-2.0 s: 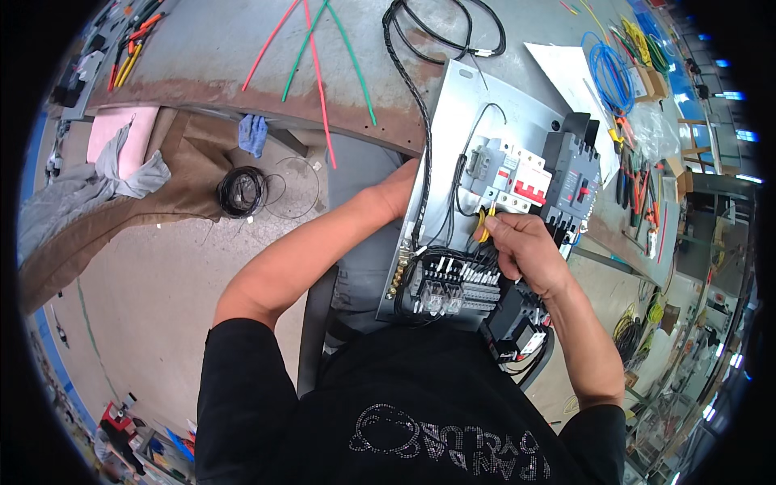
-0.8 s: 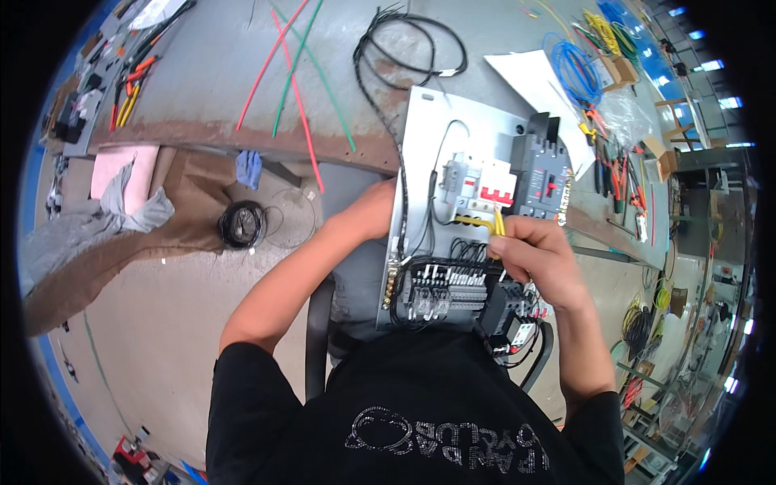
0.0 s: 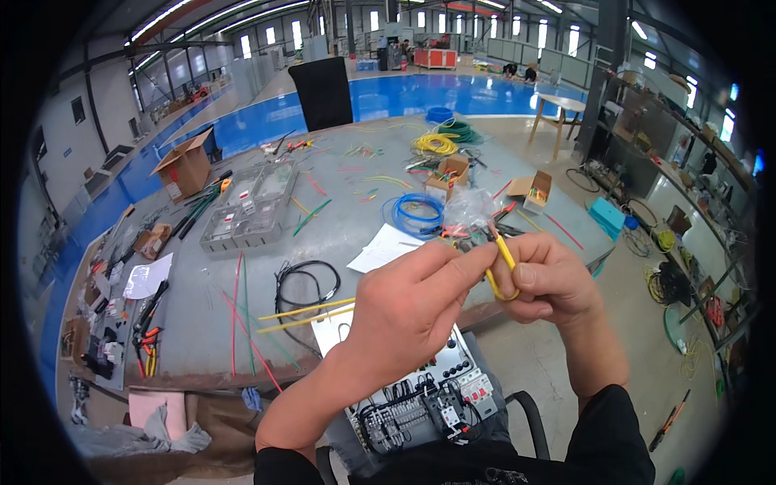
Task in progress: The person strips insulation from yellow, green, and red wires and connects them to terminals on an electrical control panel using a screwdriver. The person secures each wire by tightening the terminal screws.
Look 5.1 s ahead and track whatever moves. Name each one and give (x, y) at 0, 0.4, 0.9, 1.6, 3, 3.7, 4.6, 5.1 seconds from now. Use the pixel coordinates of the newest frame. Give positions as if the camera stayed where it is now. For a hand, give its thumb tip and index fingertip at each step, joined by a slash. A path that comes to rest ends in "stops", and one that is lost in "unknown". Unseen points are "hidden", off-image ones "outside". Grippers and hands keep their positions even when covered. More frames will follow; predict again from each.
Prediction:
pair of yellow wires: (491, 281) (428, 340) (429, 342) (431, 348) (429, 361) (421, 349) (429, 375) (419, 367)
left hand: (468, 278)/(485, 248) (407, 343)/(417, 327) (413, 346)/(419, 329) (414, 350)/(416, 340) (404, 374)/(413, 353) (410, 356)/(414, 347) (412, 386)/(415, 369) (408, 375)/(410, 363)
right hand: (523, 265)/(509, 292) (442, 325)/(443, 351) (447, 324)/(440, 348) (425, 355)/(415, 341) (456, 340)/(437, 372) (440, 354)/(422, 369) (456, 365)/(437, 394) (434, 367)/(422, 386)

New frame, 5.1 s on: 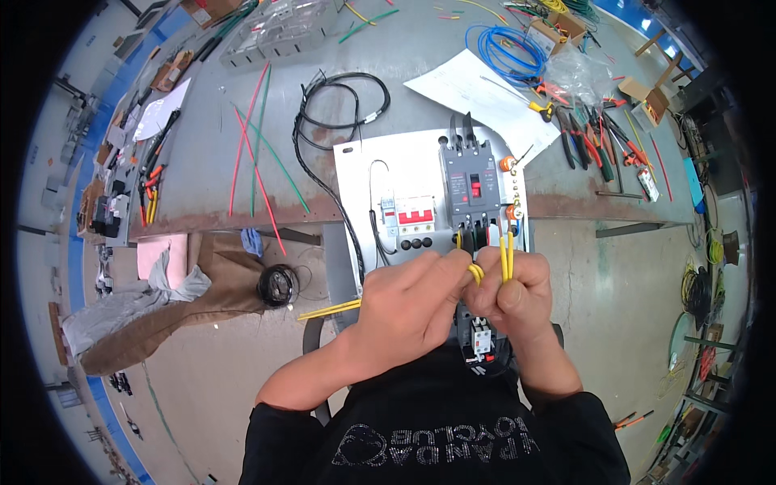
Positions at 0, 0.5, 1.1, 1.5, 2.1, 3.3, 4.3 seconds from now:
pair of yellow wires: (477, 273) (475, 285) (466, 280) (474, 291) (461, 288) (466, 303) (452, 302)
left hand: (455, 275)/(466, 261) (459, 285)/(469, 263) (451, 279)/(464, 261) (453, 283)/(465, 264) (448, 281)/(456, 264) (445, 293)/(460, 278) (432, 291)/(449, 275)
right hand: (503, 288)/(470, 301) (512, 281)/(484, 309) (486, 302)/(464, 299) (511, 259)/(484, 292) (471, 299)/(468, 287) (508, 282)/(474, 313) (465, 328)/(470, 272)

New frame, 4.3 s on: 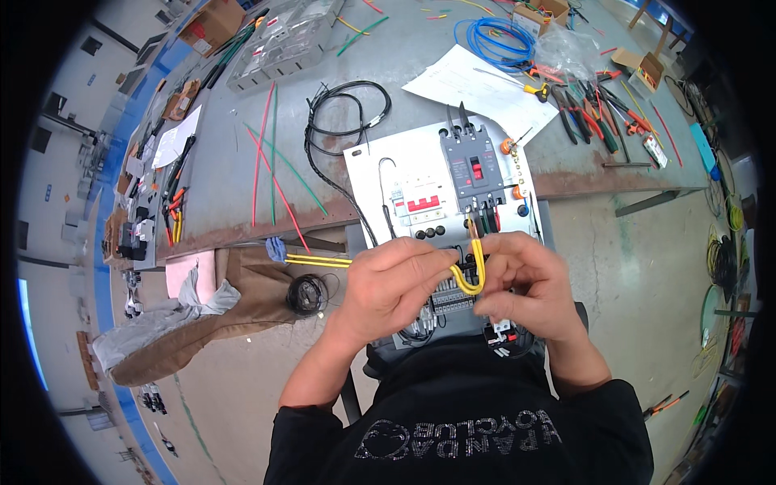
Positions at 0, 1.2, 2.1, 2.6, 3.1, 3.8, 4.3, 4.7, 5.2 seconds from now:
pair of yellow wires: (460, 279) (474, 273) (477, 299) (486, 301) (480, 277) (605, 233) (550, 187) (544, 196) (544, 190)
left hand: (440, 271)/(453, 253) (452, 269)/(469, 247) (454, 290)/(475, 271) (461, 281)/(475, 265) (461, 274)/(476, 254) (453, 238)/(464, 222) (447, 236)/(455, 223) (447, 242)/(453, 228) (449, 235)/(455, 223)
right hand: (475, 303)/(474, 248) (485, 294)/(482, 285) (517, 260)/(482, 327) (500, 297)/(471, 288) (503, 274)/(492, 298) (736, 268)/(675, 287) (689, 166)/(623, 226) (666, 190)/(612, 247) (652, 186)/(609, 243)

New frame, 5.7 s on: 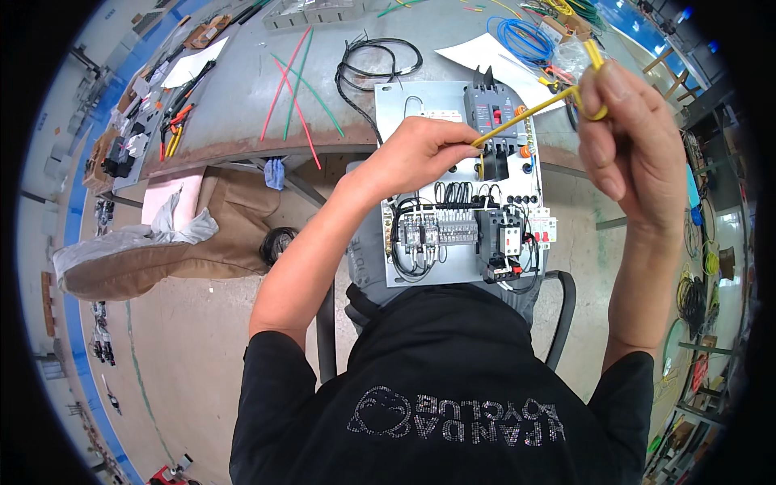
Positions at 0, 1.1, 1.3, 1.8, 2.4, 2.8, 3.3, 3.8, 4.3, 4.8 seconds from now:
pair of yellow wires: (552, 101) (438, 172) (436, 174) (439, 173) (436, 175) (435, 174) (436, 172) stops
left hand: (472, 154)/(477, 146) (437, 161)/(434, 164) (436, 161)/(431, 165) (437, 163)/(429, 170) (436, 166)/(428, 167) (439, 192)/(425, 167) (438, 189)/(425, 167) (437, 186)/(418, 171) (382, 182)/(390, 173) (407, 198)/(408, 192)
right hand: (608, 65)/(580, 102) (434, 175)/(447, 182) (430, 173)/(446, 182) (436, 178)/(447, 184) (436, 176)/(444, 184) (432, 170)/(445, 182) (433, 168)/(443, 179) (434, 174)/(442, 181) stops

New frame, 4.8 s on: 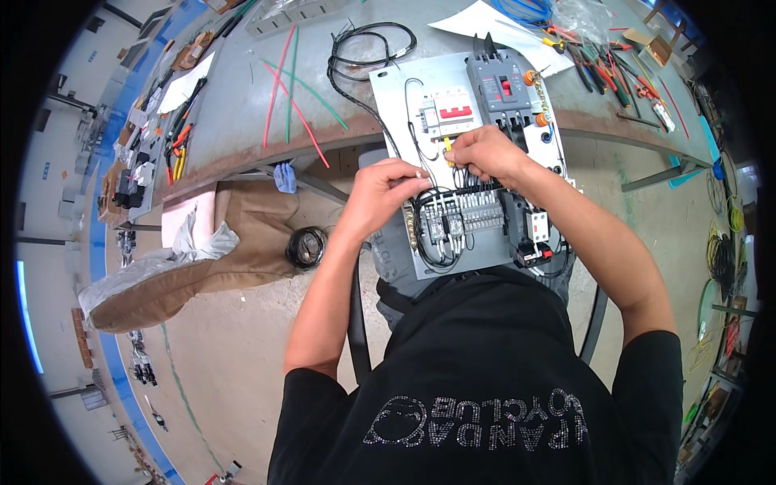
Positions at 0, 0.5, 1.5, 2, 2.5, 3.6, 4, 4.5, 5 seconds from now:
left hand: (426, 186)/(426, 179) (440, 161)/(437, 169) (444, 161)/(441, 165) (443, 158)/(441, 162) (444, 157)/(442, 161) (448, 156)/(447, 158) stops

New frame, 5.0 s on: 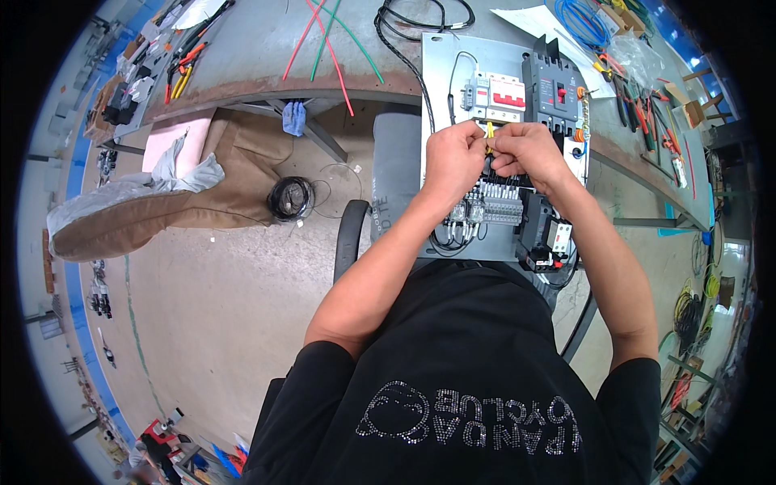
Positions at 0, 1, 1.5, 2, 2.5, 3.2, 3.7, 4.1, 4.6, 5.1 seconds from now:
pair of yellow wires: (490, 136) (490, 133) (490, 132) (489, 133) (492, 131) (493, 131) (492, 135) (489, 137) (479, 132) (468, 146)
left hand: (480, 140)/(480, 143) (480, 140)/(477, 143) (481, 137)/(479, 139) (481, 137)/(480, 138) (484, 139)/(481, 141) (484, 136)/(482, 138) (481, 135)/(483, 137) (489, 159)/(482, 141) (476, 149)/(473, 137) (470, 162)/(468, 146)
right hand: (491, 139)/(491, 145) (493, 140)/(489, 133) (493, 139)/(487, 133) (492, 138)/(486, 137) (494, 137)/(494, 145) (496, 139)/(500, 151) (492, 136)/(500, 150) (492, 136)/(494, 150) (489, 146)/(485, 153) (647, 147)/(653, 144)

